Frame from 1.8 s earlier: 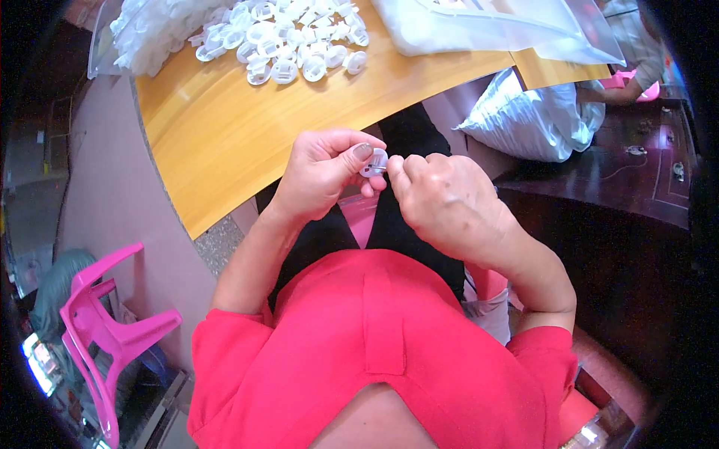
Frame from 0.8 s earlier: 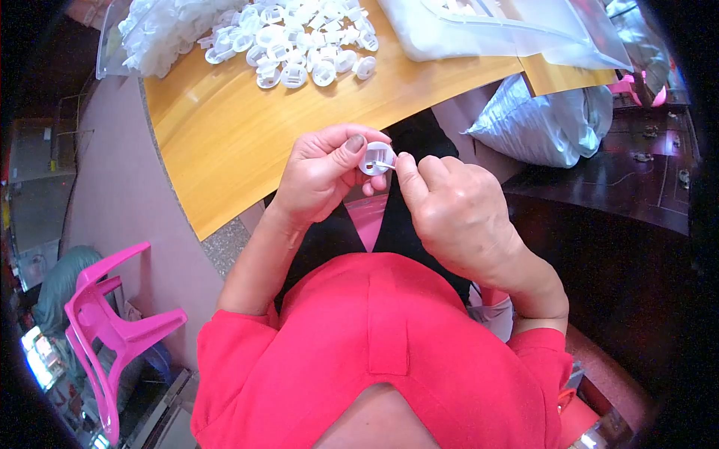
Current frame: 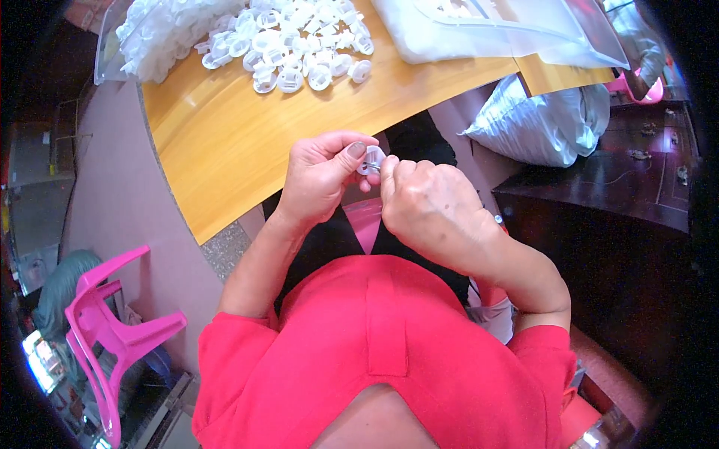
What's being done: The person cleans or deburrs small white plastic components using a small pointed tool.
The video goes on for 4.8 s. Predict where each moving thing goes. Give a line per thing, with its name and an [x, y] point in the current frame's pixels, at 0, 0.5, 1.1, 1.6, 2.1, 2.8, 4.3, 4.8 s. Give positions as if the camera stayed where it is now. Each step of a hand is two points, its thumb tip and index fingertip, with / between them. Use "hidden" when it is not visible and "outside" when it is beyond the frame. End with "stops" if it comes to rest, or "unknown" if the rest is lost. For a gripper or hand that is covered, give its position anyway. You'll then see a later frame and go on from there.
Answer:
small pointed metal tool: [377, 168] [394, 155] [401, 169] [394, 162] [392, 162] [393, 133] [390, 163] [386, 152]
round white plastic cap: [372, 161] [356, 146] [292, 81] hidden hidden hidden hidden hidden
round white plastic cap: hidden hidden hidden hidden [233, 69] [371, 141] [376, 150] [373, 145]
left hand: [361, 145]/[378, 146] [333, 128]/[357, 122] [275, 66]/[282, 63] [227, 39]/[224, 34] [225, 71]/[220, 63] [371, 160]/[366, 122] [362, 150]/[378, 130] [360, 144]/[373, 126]
right hand: [396, 191]/[401, 180] [425, 179]/[409, 153] [422, 190]/[413, 169] [413, 183]/[408, 166] [411, 181]/[405, 165] [386, 149]/[367, 137] [416, 189]/[391, 156] [410, 181]/[391, 146]

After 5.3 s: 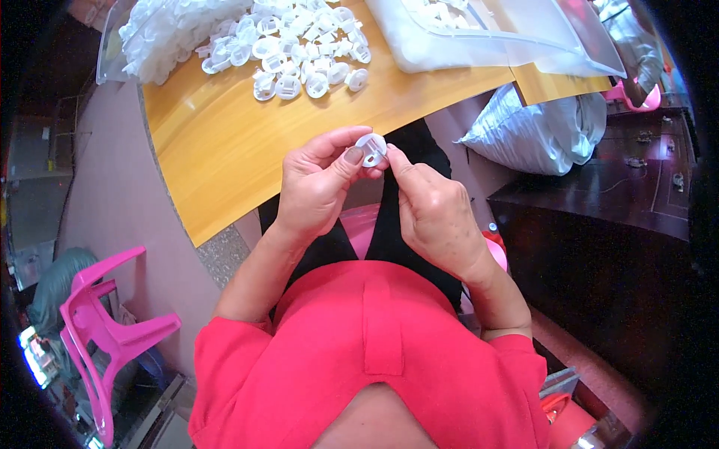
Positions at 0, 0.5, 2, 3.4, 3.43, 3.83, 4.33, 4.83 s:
small pointed metal tool: [384, 154] [382, 159] [383, 154] [379, 162] [380, 164] [384, 184] [399, 176] [389, 188]
round white plastic cap: [371, 149] [372, 155] [370, 150] [371, 153] [371, 155] [379, 177] [378, 170] [379, 181]
left hand: [356, 150]/[370, 131] [366, 159]/[374, 141] [362, 156]/[366, 130] [374, 169]/[372, 141] [375, 170]/[372, 142] [384, 180]/[386, 164] [367, 158]/[385, 153] [372, 166]/[390, 164]
right hand: [402, 192]/[394, 150] [401, 192]/[394, 157] [401, 181]/[387, 156] [390, 194]/[389, 169] [391, 194]/[390, 171] [403, 203]/[403, 185] [429, 204]/[414, 169] [418, 215]/[410, 182]

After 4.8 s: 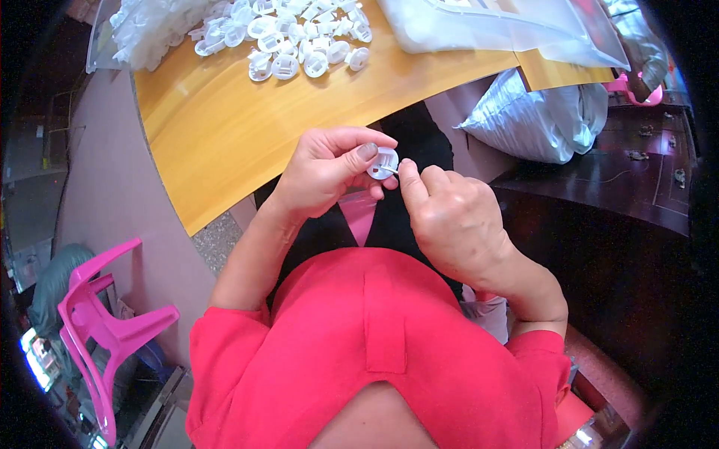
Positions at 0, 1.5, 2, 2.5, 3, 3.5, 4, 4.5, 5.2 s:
small pointed metal tool: [392, 171] [377, 155] [377, 154] [373, 160] [374, 166] [376, 163] [406, 120] [402, 118] [394, 129]
round white plastic cap: [382, 163] [367, 149] [370, 145] hidden hidden hidden hidden hidden hidden
round white plastic cap: hidden hidden hidden hidden hidden [220, 48] [285, 77] [387, 139] [359, 134]
left hand: [374, 147]/[393, 146] [352, 131]/[377, 131] [368, 134]/[381, 135] unknown
right hand: [422, 199]/[414, 165] [409, 182]/[407, 174] [394, 173]/[401, 168] [392, 175]/[395, 173] [393, 180]/[396, 176] [393, 181]/[398, 179] [407, 129]/[388, 143] [396, 139]/[387, 115] [414, 156]/[396, 127]

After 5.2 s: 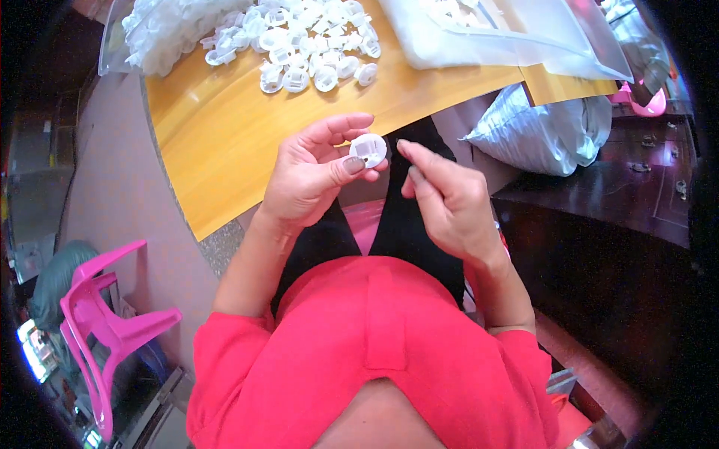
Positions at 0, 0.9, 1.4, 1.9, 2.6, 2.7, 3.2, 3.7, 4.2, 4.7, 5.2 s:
small pointed metal tool: [401, 146] [393, 171] [393, 161] [401, 157] [398, 170] [398, 173] [398, 164] stops
round white plastic cap: [367, 150] [379, 159] [380, 158] [385, 155] [387, 167] [387, 170] [384, 157] [388, 160] [388, 167] [386, 158] [385, 160]
left hand: [360, 160]/[370, 120] [370, 176]/[380, 136] [375, 175]/[383, 139] [370, 152]/[385, 132] [382, 170]/[391, 149] [384, 174]/[393, 152] [372, 159]/[385, 136] [383, 173]/[389, 144] [379, 181]/[389, 151] [376, 170]/[387, 139] [377, 171]/[388, 140]
right hand: [419, 172]/[403, 144] [412, 200]/[400, 162] [414, 187]/[399, 163] [428, 193]/[411, 155] [420, 201]/[418, 183] [425, 200]/[414, 182] [429, 200]/[419, 165] [423, 188]/[420, 178] [424, 191]/[408, 182] [426, 186]/[420, 179] [421, 186]/[411, 177]

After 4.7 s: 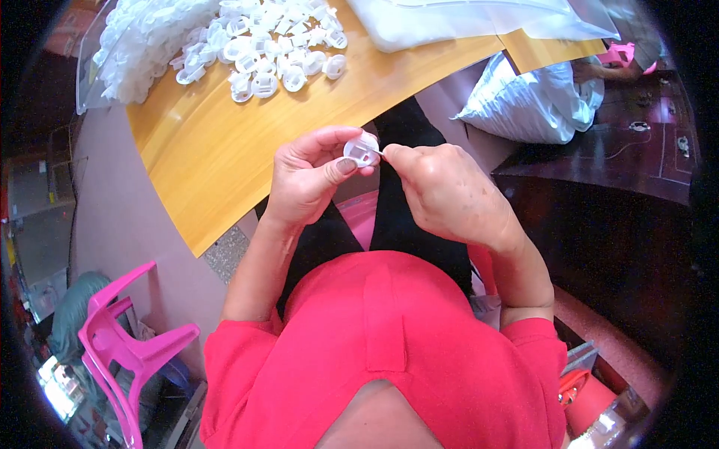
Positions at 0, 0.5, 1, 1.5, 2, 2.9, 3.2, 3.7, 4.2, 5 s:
small pointed metal tool: [377, 152] [376, 155] [374, 151] [373, 155] [378, 172] [378, 170] [377, 176] [369, 186] [380, 169] [368, 179]
round white plastic cap: [362, 150] [362, 153] [357, 145] [358, 147] [368, 160] [365, 163] [368, 169] [364, 174] [359, 161] [362, 169]
left hand: [353, 164]/[361, 130] [355, 165]/[363, 132] [358, 161]/[355, 122] [361, 165]/[358, 126] [375, 175]/[375, 146] [351, 153]/[375, 143] [357, 160]/[379, 151] [357, 163]/[373, 160] [339, 148]/[363, 144] [352, 157]/[364, 153]
right hand: [410, 174]/[403, 167] [405, 174]/[393, 166] [394, 173]/[375, 158] [387, 182]/[383, 167] [405, 193]/[404, 178] [411, 192]/[404, 179] [408, 199]/[405, 188] [395, 206]/[397, 199] [416, 192]/[413, 182] [398, 199]/[401, 194]

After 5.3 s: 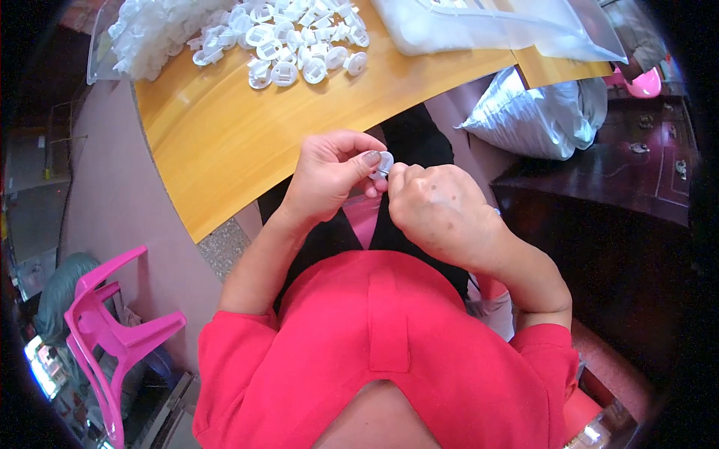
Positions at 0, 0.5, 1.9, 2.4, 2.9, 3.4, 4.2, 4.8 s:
small pointed metal tool: [385, 174] [395, 157] [374, 183] [389, 125] [391, 115] [384, 147] [383, 140] [383, 135]
round white plastic cap: [381, 165] [367, 150] hidden hidden hidden hidden hidden hidden
round white plastic cap: hidden hidden [249, 64] [336, 114] [369, 132] [370, 138] [369, 135] [365, 128]
left hand: [377, 154]/[386, 152] [346, 131]/[373, 132] [253, 60]/[247, 52] [308, 107]/[333, 89] [357, 141]/[370, 116] [361, 145]/[375, 117] [358, 144]/[372, 116] [348, 131]/[365, 109]
right hand: [405, 196]/[408, 190] [426, 183]/[414, 159] [396, 200]/[397, 193] [406, 152]/[391, 128] [390, 139]/[382, 109] [409, 179]/[392, 136] [405, 167]/[385, 142] [403, 166]/[382, 144]

